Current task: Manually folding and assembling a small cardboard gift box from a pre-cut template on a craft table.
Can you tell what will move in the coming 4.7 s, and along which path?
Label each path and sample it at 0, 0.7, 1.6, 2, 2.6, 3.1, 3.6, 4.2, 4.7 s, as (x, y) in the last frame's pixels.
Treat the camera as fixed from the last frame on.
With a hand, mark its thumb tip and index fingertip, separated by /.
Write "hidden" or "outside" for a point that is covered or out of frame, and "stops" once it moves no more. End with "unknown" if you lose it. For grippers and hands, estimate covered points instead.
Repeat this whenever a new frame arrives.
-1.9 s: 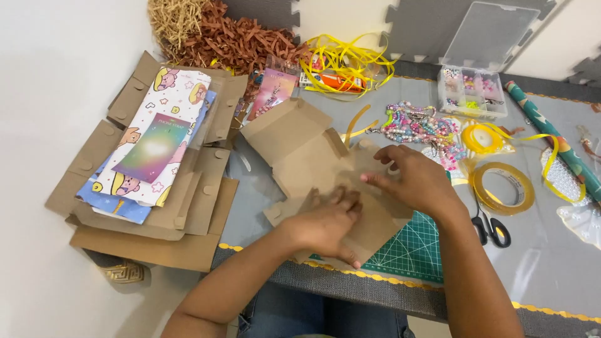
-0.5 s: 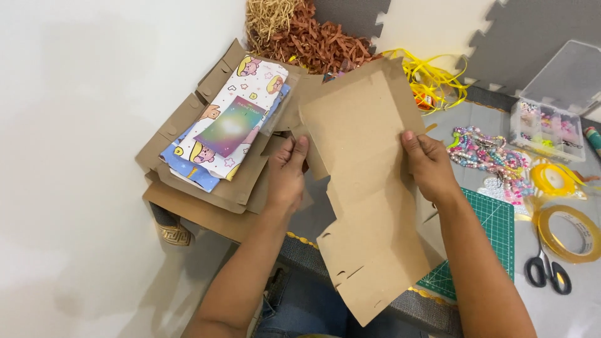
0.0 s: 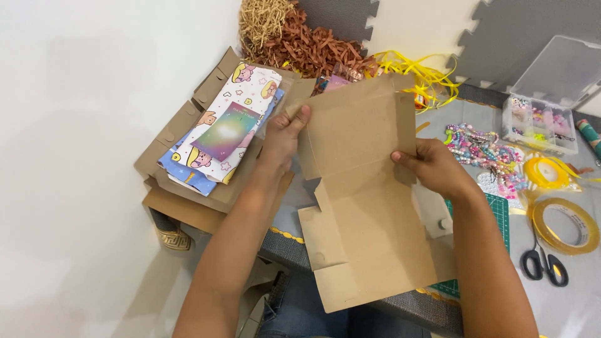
light brown cardboard box template: (368, 192) (370, 223) (363, 225) (351, 221) (284, 181) hidden hidden hidden hidden
orange-brown cardboard box template: (193, 214) (193, 214) (193, 214) (193, 214) (193, 214) (193, 214) (260, 192) (263, 182) (270, 174)
left hand: (309, 103)/(313, 112) (295, 150)/(298, 139) (271, 160)/(273, 158) (256, 137)/(254, 143) (258, 138)/(261, 143) (256, 160)/(279, 157) (258, 167)/(269, 164) (252, 165)/(262, 158) (244, 165)/(252, 155)
right hand: (389, 155)/(389, 162) (412, 174)/(411, 187) (401, 182)/(398, 195) (389, 182)/(388, 194) (297, 143)/(296, 147) (290, 139)/(298, 134) (287, 180)/(292, 168) (291, 170)/(290, 176) (297, 152)/(296, 155)

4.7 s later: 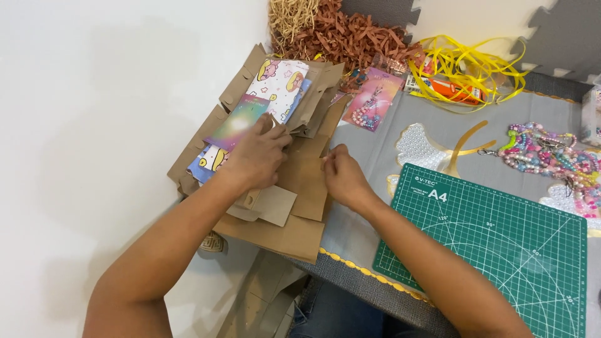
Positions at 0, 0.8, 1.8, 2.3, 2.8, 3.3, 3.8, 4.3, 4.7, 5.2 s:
orange-brown cardboard box template: (300, 183) (308, 188) (493, 207) (500, 214) (499, 236) (502, 231) (551, 241) (585, 224) (558, 205) (538, 202)
left hand: (273, 172)/(282, 160) (258, 162)/(262, 147) (351, 195)/(315, 140) (320, 174)/(318, 139) (340, 192)/(338, 158) (417, 222)/(423, 190) (412, 307)/(425, 254) (401, 218)/(398, 220) (441, 248)/(457, 245) (439, 239)/(422, 238)
right hand: (329, 158)/(328, 160) (314, 168)/(314, 159) (586, 222)/outside (583, 236)/(597, 232) (543, 232)/(557, 205) (531, 222)/(556, 196) (483, 316)/(473, 241) (506, 269)/(488, 253) (495, 246)/(510, 221) (464, 253)/(466, 259)

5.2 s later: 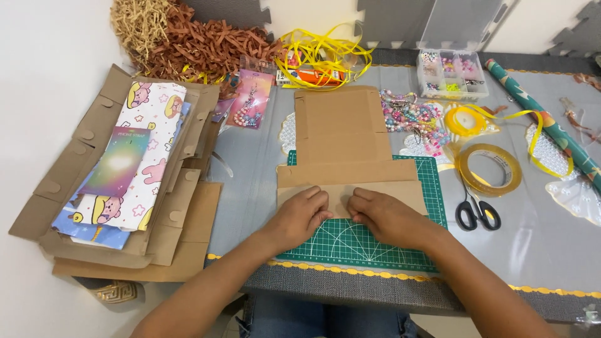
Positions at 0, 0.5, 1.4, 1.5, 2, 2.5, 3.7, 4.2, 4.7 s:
orange-brown cardboard box template: (345, 158) (343, 159) (331, 170) (331, 174) (340, 165) (337, 148) (331, 149) (342, 165) (335, 167)
left hand: (332, 212)/(320, 215) (296, 213)/(292, 197) (266, 223)/(272, 225) (259, 223)/(265, 226) (267, 180)/(265, 174) (292, 135)/(265, 116) (297, 193)/(297, 166) (317, 187)/(314, 185) (285, 161)/(277, 146)
right hand: (354, 217)/(358, 221) (394, 215)/(396, 221) (365, 286)/(352, 230) (379, 270)/(373, 229) (408, 205)/(406, 189) (379, 137)/(401, 118) (387, 165)/(396, 174) (329, 230)/(333, 184) (376, 160)/(382, 143)

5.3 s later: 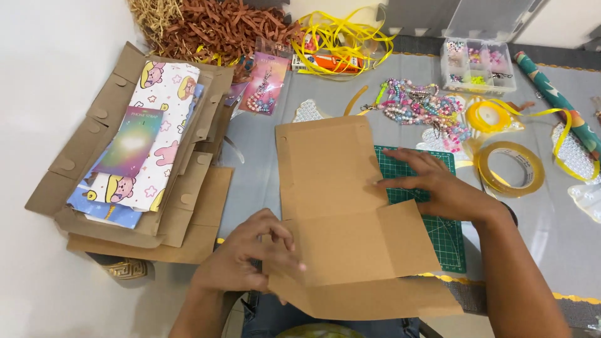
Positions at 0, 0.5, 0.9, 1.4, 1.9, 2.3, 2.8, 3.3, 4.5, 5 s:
orange-brown cardboard box template: (343, 221) (332, 221) (332, 220) (346, 124) (341, 128) (343, 130) (343, 123) (394, 188) (386, 167) (355, 155)
left hand: (294, 295)/(302, 268) (288, 276)/(299, 232) (290, 293)/(298, 222) (310, 187)/(296, 161) (309, 171)/(281, 127) (290, 144)/(254, 119) (295, 141)/(296, 131) (382, 272)/(386, 239) (396, 269)/(416, 187) (338, 203)/(363, 191)
right hand: (409, 208)/(379, 186) (393, 212)/(366, 198) (368, 222)/(352, 224) (388, 144)/(387, 144) (373, 161)/(387, 138) (376, 164)/(392, 163) (387, 144)/(376, 146) (527, 158)/(478, 119) (496, 152)/(464, 129) (439, 187)/(425, 150)

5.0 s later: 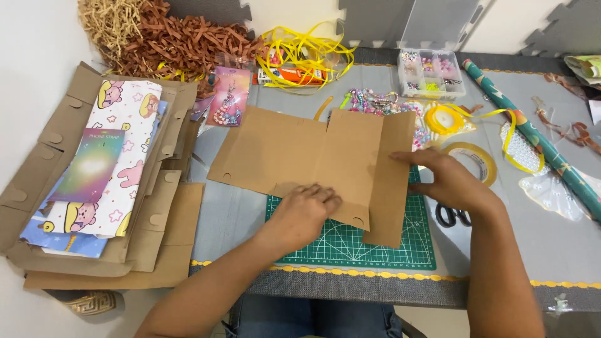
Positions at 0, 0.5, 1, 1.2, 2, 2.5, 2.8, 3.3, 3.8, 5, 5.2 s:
orange-brown cardboard box template: (329, 164) (314, 156) (308, 151) (308, 149) (313, 149) (319, 139) stops
left hand: (315, 213)/(339, 198) (305, 200)/(329, 197) (315, 204)/(331, 197) (326, 188)/(331, 180) (331, 195)/(332, 183) (294, 174)/(298, 164) (304, 169)/(304, 169) (312, 175)/(310, 172) (328, 183)/(330, 183) (330, 180)/(325, 184) (334, 182)/(330, 186)
right hand: (409, 190)/(393, 156) (386, 199)/(373, 198) (371, 170)/(373, 153) (375, 168)/(391, 151) (350, 191)/(352, 184) (372, 167)/(368, 167) (358, 180)/(355, 183) (361, 174)/(358, 179) (334, 187)/(338, 183) (332, 189)/(340, 193) (333, 192)/(342, 199)

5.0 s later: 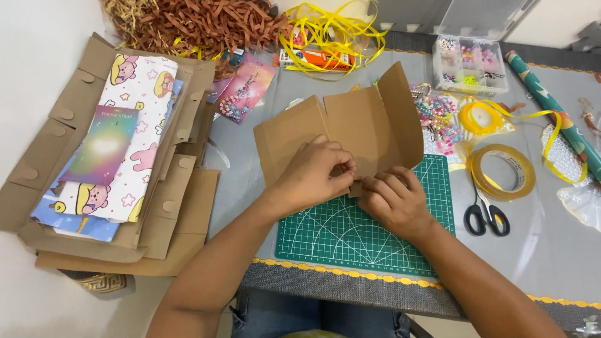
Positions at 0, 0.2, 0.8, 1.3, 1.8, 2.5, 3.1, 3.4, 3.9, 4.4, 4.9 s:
orange-brown cardboard box template: (343, 133) (343, 134) (344, 134) (343, 133) (345, 136) (344, 135) (348, 141) (349, 138) (352, 136) stops
left hand: (353, 177)/(347, 181) (357, 179)/(352, 183) (356, 175)/(353, 181) (350, 173)/(351, 177) (354, 178)/(358, 182) (341, 173)/(342, 173) (354, 178)/(356, 182) (350, 174)/(352, 180) (358, 175)/(360, 172) (358, 174)/(362, 172) (352, 185)/(359, 164)
right hand: (354, 186)/(362, 191) (356, 190)/(364, 198) (360, 185)/(366, 198) (358, 182)/(365, 193) (356, 197)/(365, 206) (357, 187)/(365, 194) (360, 201)/(364, 207) (355, 199)/(367, 204) (361, 180)/(366, 191) (362, 175)/(368, 188) (362, 171)/(372, 184)

